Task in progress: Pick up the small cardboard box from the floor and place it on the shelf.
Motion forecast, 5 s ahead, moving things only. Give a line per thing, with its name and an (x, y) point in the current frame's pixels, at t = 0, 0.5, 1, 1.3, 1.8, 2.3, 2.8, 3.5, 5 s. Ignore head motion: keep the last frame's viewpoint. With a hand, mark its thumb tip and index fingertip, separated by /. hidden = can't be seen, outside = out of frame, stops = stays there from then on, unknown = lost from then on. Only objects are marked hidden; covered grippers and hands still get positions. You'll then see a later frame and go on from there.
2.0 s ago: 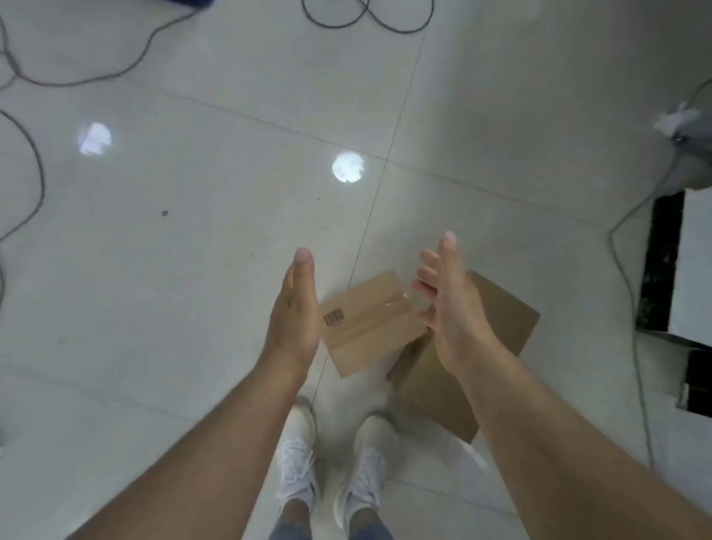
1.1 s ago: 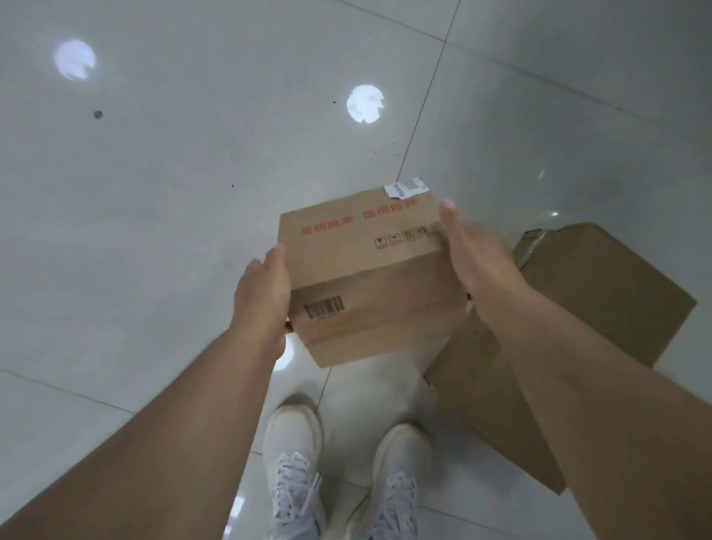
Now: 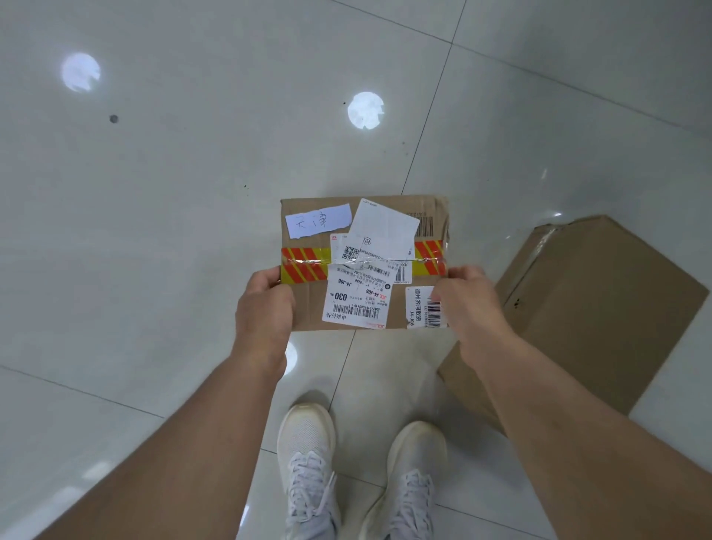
small cardboard box with striped tape: (364, 264) (360, 275) (358, 266) (376, 255) (555, 256) hidden hidden hidden hidden
left hand: (288, 305)/(296, 269) (289, 298)/(280, 288) (270, 264)/(319, 275) (237, 230)/(314, 244) unknown
right hand: (433, 286)/(435, 276) (415, 285)/(411, 280) (443, 255)/(413, 291) (506, 230)/(447, 272) unknown

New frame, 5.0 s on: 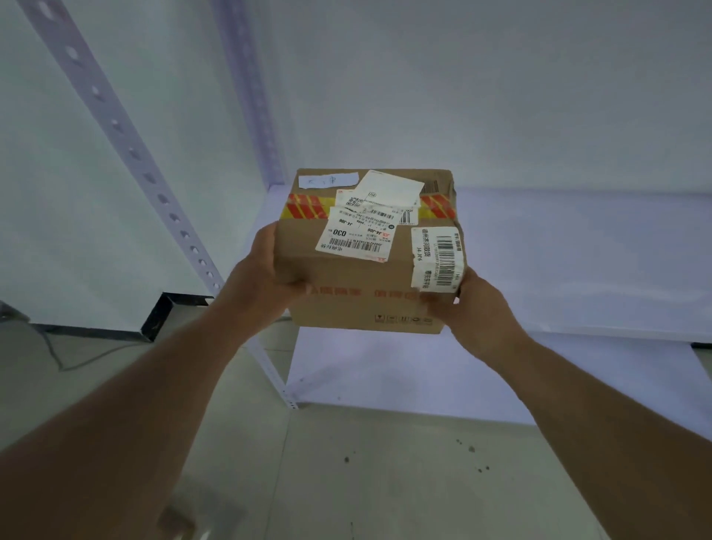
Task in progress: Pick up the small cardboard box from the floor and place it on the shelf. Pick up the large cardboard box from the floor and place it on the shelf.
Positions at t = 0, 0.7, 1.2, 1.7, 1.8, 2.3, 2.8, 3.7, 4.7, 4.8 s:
small cardboard box with striped tape: (369, 251) (372, 216) (373, 216) (373, 216) (373, 216) hidden hidden hidden hidden hidden
large plain cardboard box: (172, 523) (172, 523) (172, 523) (172, 523) (172, 523) (172, 523) (172, 523) (172, 523) outside outside
left hand: (309, 285)/(289, 225) (314, 243)/(294, 199) (302, 293)/(254, 257) (75, 499)/(133, 483) outside/(54, 525) outside outside outside outside outside
right hand: (425, 298)/(428, 259) (417, 259)/(421, 234) (419, 280)/(462, 257) (221, 406)/(220, 460) (161, 434)/(161, 490) outside outside (13, 508)/(45, 501) outside/(78, 507) outside/(75, 506)

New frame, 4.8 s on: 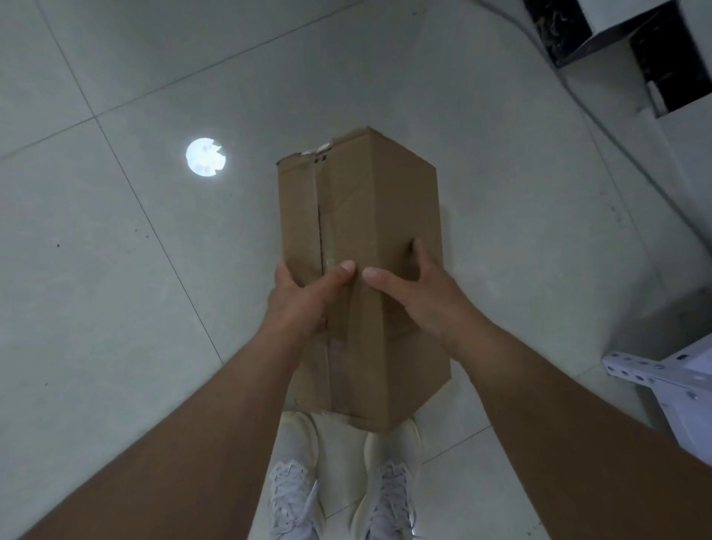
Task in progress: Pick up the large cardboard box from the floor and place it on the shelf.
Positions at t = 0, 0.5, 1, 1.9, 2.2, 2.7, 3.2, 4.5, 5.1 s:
large plain cardboard box: (363, 278) (344, 280) (343, 291) (367, 295) (355, 291) (340, 284) (332, 270) outside hidden
left hand: (345, 256)/(284, 255) (269, 249)/(287, 262) (334, 258)/(275, 240) (301, 271)/(310, 287) (280, 240)/(269, 243) (231, 264)/(223, 272) (193, 275)/(228, 277) unknown
right hand: (364, 266)/(414, 236) (391, 269)/(404, 247) (390, 246)/(406, 270) (416, 306)/(413, 287) (391, 305)/(412, 300) (379, 309)/(405, 262) (414, 286)/(459, 260) outside/(621, 85) unknown

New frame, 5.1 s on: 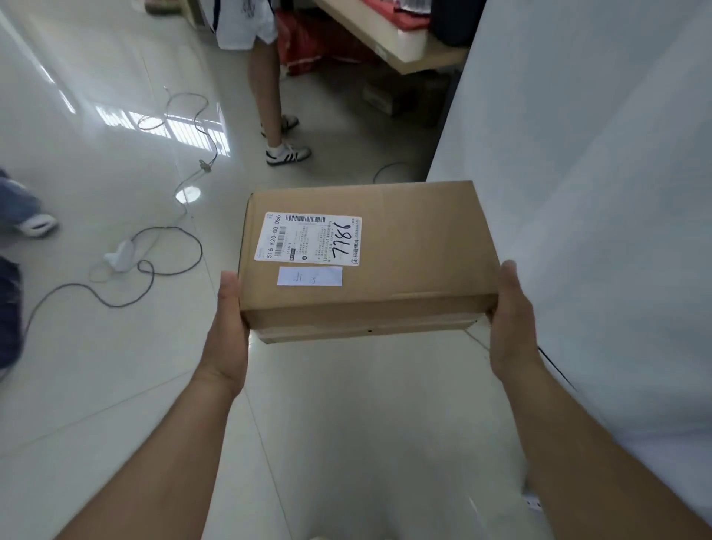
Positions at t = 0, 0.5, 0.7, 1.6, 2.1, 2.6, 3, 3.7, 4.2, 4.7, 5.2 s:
large plain cardboard box: (368, 262) (471, 182) (581, 178) hidden hidden hidden hidden hidden hidden hidden hidden
left hand: (227, 265)/(278, 259) (117, 110)/(269, 141) unknown
right hand: (504, 258)/(471, 257) outside/(662, 200) unknown

